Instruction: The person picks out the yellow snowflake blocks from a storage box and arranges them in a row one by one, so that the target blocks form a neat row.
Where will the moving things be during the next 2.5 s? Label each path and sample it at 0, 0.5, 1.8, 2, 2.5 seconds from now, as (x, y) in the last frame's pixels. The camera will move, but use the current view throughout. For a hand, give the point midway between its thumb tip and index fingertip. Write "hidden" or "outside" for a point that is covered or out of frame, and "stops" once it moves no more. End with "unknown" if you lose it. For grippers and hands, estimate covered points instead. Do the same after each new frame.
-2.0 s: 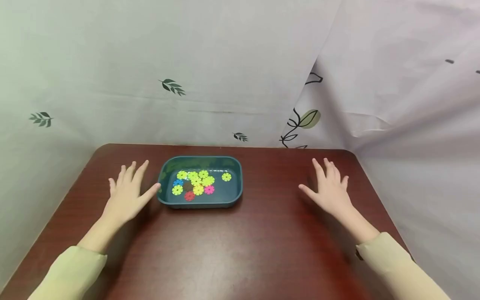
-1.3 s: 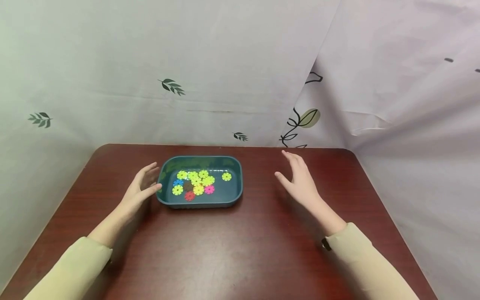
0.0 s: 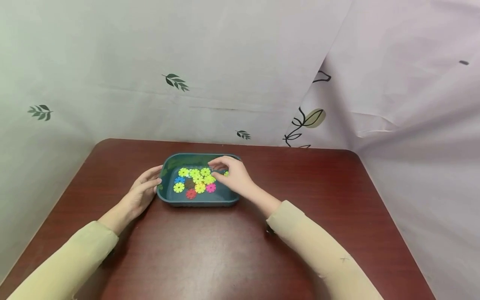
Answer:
yellow snowflake block: (199, 187) (199, 187) (198, 180) (198, 179) (199, 175)
right hand: (205, 170) (192, 183) (191, 180) (191, 178) (193, 173)

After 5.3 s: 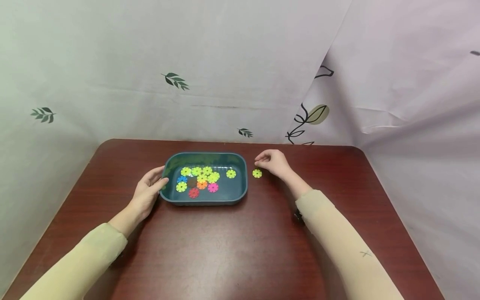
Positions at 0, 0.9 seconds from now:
right hand: (253, 163) (223, 153)

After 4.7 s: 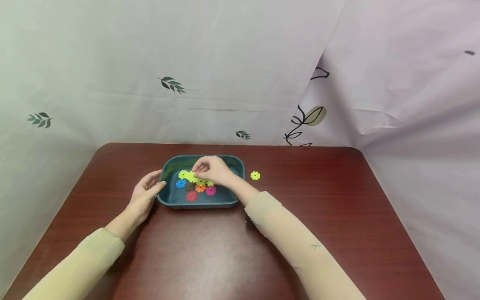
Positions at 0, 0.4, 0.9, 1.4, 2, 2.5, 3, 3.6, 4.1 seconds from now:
yellow snowflake block: (193, 177) (204, 171) (220, 165) (239, 163) (256, 168) (264, 172) stops
right hand: (188, 175) (201, 169) (218, 162) (237, 160) (256, 166) (264, 170) stops

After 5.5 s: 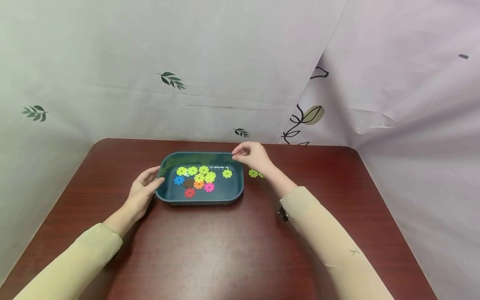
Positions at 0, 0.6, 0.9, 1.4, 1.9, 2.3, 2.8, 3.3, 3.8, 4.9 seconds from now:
right hand: (229, 157) (211, 162) (205, 164) (197, 169) (193, 174) (193, 177) (193, 177) (192, 178) (193, 179) (193, 169)

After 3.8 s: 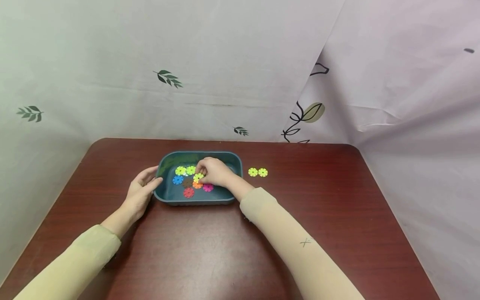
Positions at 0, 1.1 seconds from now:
right hand: (192, 179) (191, 168)

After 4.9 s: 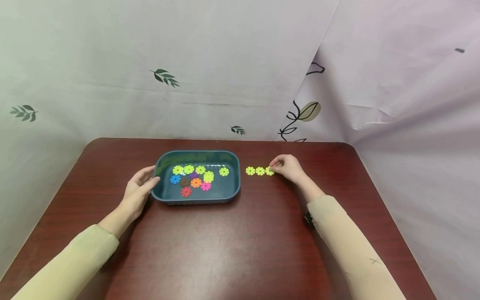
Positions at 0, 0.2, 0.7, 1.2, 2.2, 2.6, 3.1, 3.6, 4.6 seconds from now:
right hand: (268, 169) (268, 169) (268, 168) (269, 165) (238, 154) (222, 157) (210, 161) (203, 171) (201, 179)

